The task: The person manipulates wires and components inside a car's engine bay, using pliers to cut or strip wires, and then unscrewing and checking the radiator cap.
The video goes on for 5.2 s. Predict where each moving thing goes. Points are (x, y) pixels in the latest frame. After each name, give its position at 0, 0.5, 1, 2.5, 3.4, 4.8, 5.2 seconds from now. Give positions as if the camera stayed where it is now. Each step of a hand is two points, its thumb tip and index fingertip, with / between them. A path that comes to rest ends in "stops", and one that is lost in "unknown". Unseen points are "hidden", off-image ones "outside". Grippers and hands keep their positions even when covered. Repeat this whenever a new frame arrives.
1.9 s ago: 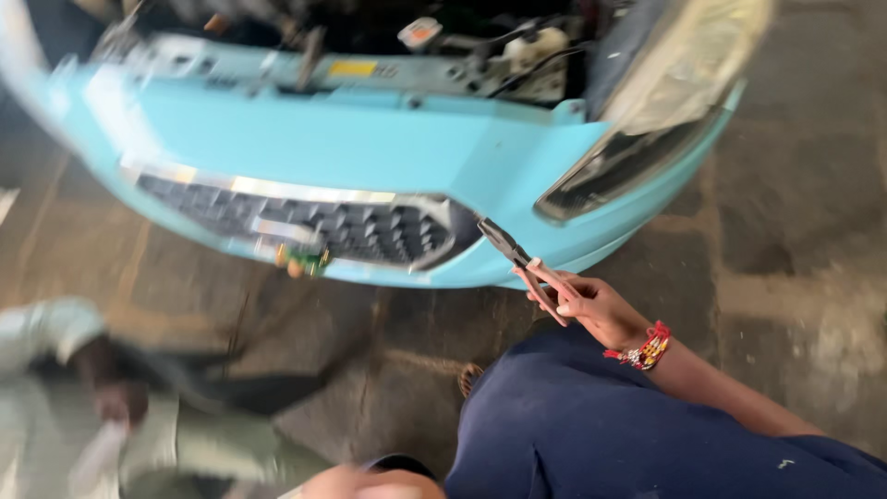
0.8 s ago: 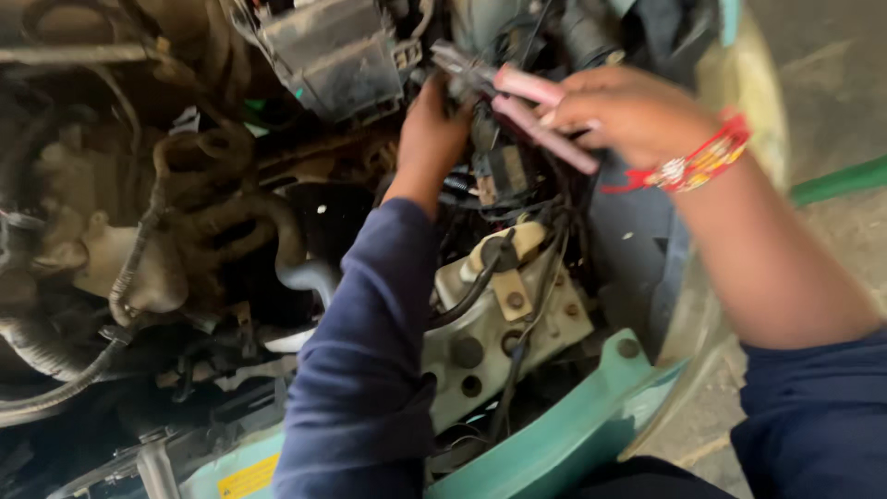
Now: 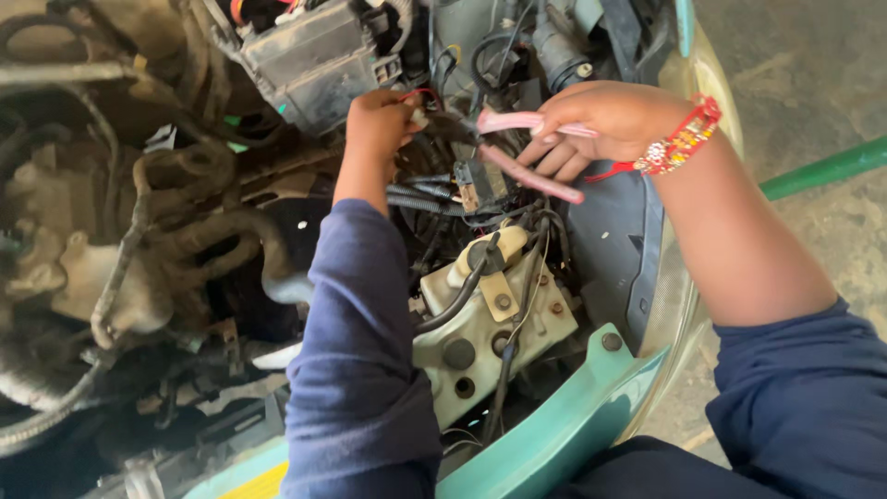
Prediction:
pliers with pink handles: (496, 141) (477, 137) (452, 139) (449, 143) (449, 142) (465, 156) (483, 149)
left hand: (414, 101)/(418, 100) (409, 99)/(416, 92) (402, 101)/(413, 89) (405, 102)/(415, 89) (410, 97)/(413, 88) (400, 89)/(408, 105) (398, 93)/(410, 110)
right hand: (546, 129)/(531, 151) (536, 120)/(540, 148) (516, 107)/(502, 149) (521, 123)/(493, 153) (517, 131)/(489, 156) (536, 164)/(471, 152) (551, 159)/(498, 152)

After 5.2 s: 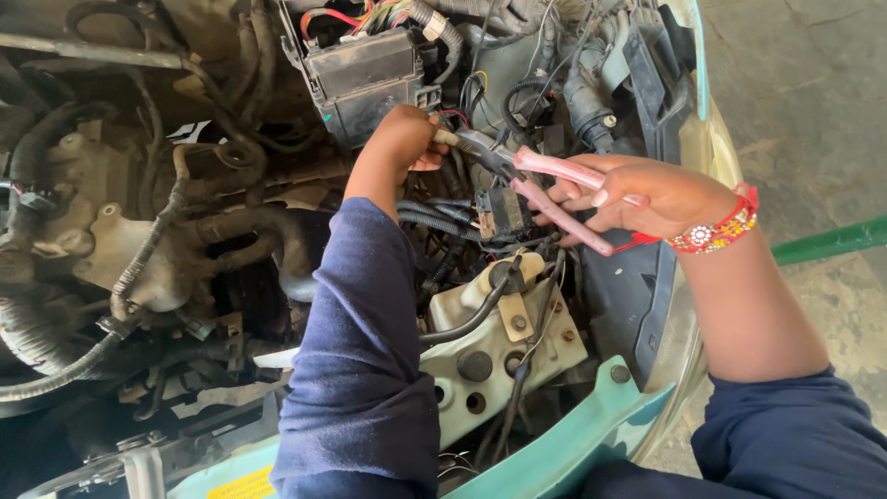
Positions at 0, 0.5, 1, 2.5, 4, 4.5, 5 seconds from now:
white connector with red and black wires: (445, 137) (449, 138) (455, 142) (445, 163) (452, 147) stops
left hand: (436, 114)/(444, 131) (442, 115)/(449, 133) (448, 120)/(451, 143) (440, 135)/(446, 155) (446, 126)/(453, 141) stops
right hand: (597, 191)/(540, 179) (595, 206)/(530, 172) (590, 203)/(534, 177) (581, 210)/(530, 192) (599, 218)/(533, 194) (597, 213)/(544, 193) (596, 206)/(540, 187)

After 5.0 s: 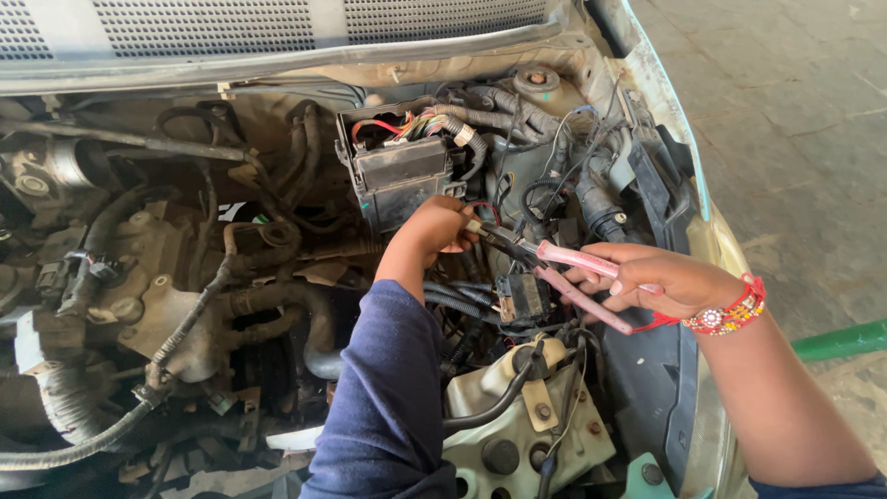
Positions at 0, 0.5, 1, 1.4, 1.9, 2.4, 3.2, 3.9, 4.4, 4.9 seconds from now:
pliers with pink handles: (549, 263) (544, 269) (536, 275) (533, 276) (537, 273) (535, 276) (535, 273) (534, 280) stops
right hand: (614, 286)/(559, 266) (586, 296)/(545, 273) (576, 306)/(537, 286) (572, 307)/(535, 287) (572, 305)/(539, 280) (568, 312)/(542, 280) (566, 311)/(552, 299) (561, 319)/(538, 298) (558, 316)/(535, 297) (557, 319)/(537, 305)

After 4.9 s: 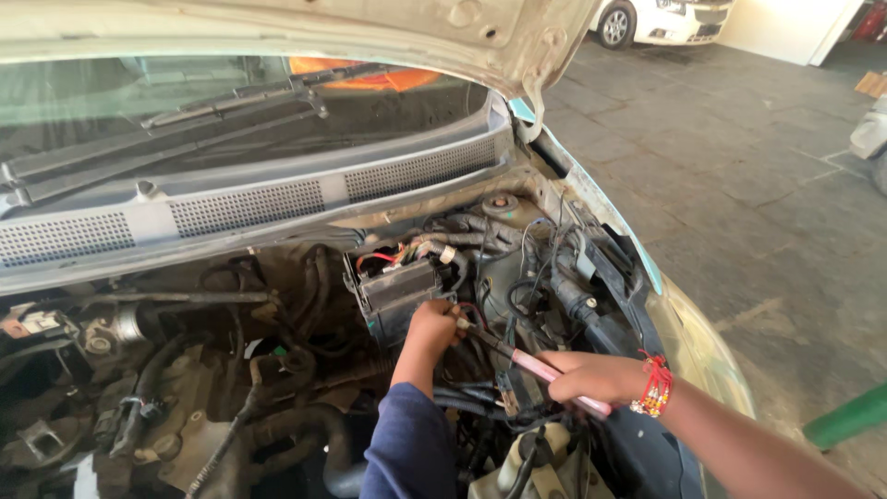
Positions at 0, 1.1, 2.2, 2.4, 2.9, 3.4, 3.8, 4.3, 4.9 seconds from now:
pliers with pink handles: (527, 362) (533, 359) (545, 311) (547, 304) (542, 306) (549, 284) (546, 336) (564, 322) (563, 323)
white connector with red and black wires: (462, 323) (462, 324) (461, 320) (458, 315) (464, 303) (492, 295) stops
left hand: (460, 305)/(464, 318) (460, 307)/(465, 319) (470, 325)/(465, 319) (467, 325)/(459, 321) (469, 311)/(464, 295) (494, 309)/(500, 294) (489, 315)/(498, 294) (498, 310)/(503, 300) (495, 311)/(501, 299)
right hand: (554, 396)/(537, 385) (559, 391)/(529, 357) (587, 336)/(539, 312) (590, 330)/(538, 311) (580, 323)/(531, 298) (595, 305)/(551, 297) (585, 362)/(558, 359) (598, 352)/(580, 350) (601, 355)/(581, 348)

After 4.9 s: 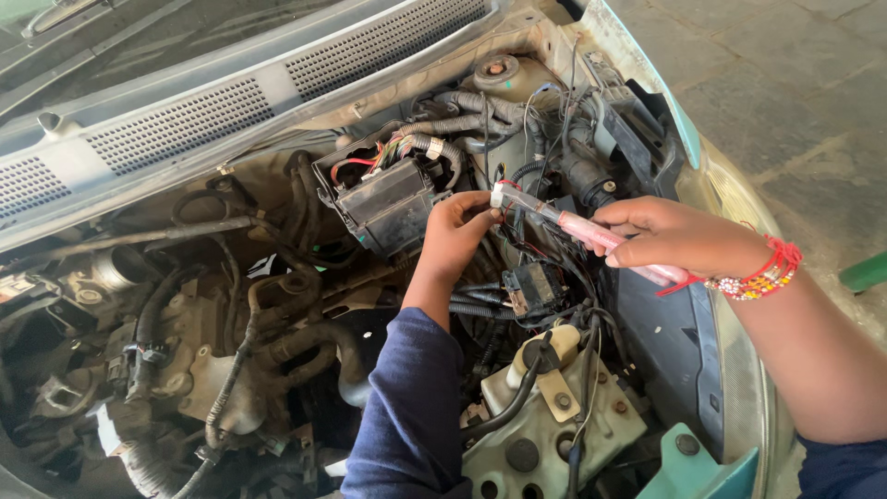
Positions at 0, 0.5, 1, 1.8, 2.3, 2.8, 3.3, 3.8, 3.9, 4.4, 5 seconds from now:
pliers with pink handles: (571, 225) (568, 230) (566, 228) (563, 217) (561, 218) (563, 226) (569, 234) (403, 66) (379, 62) (363, 66) (363, 66)
white connector with red and black wires: (498, 194) (498, 198) (496, 195) (489, 193) (483, 194) (475, 203) (455, 221) (454, 234) (462, 241) (469, 233) (455, 228)
left hand: (494, 214)/(501, 200) (496, 217)/(502, 203) (490, 212)/(499, 200) (484, 208)/(493, 202) (481, 209)/(489, 205) (480, 209)/(482, 207) (461, 210)/(460, 219) (448, 231)/(450, 220) (458, 239)/(456, 226) (460, 220)/(456, 214) (451, 214)/(458, 211)
right hand: (615, 261)/(593, 252) (604, 269)/(583, 249) (596, 266)/(590, 258) (590, 255)/(578, 243) (591, 255)/(573, 240) (592, 259)/(573, 254) (596, 257)/(586, 250) (431, 102)/(431, 75) (415, 87)/(394, 55) (442, 145)/(435, 126) (479, 235)/(474, 224)

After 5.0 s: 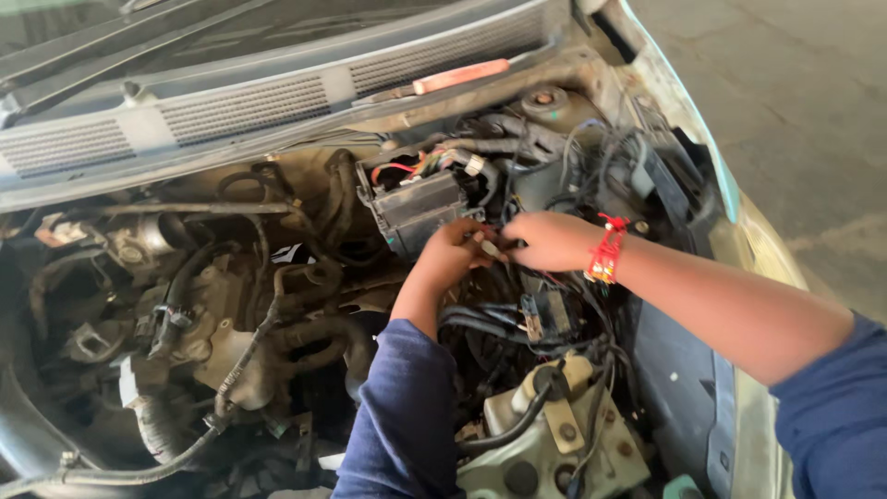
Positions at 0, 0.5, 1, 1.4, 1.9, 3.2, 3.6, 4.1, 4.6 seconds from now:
right hand: (512, 259)/(508, 248) (512, 259)/(507, 247) (511, 256)/(506, 247) (506, 263)/(507, 250) (511, 259)/(512, 247) (526, 264)/(526, 255) (522, 262)/(522, 252) (521, 259)/(518, 249) (521, 260)/(514, 251)

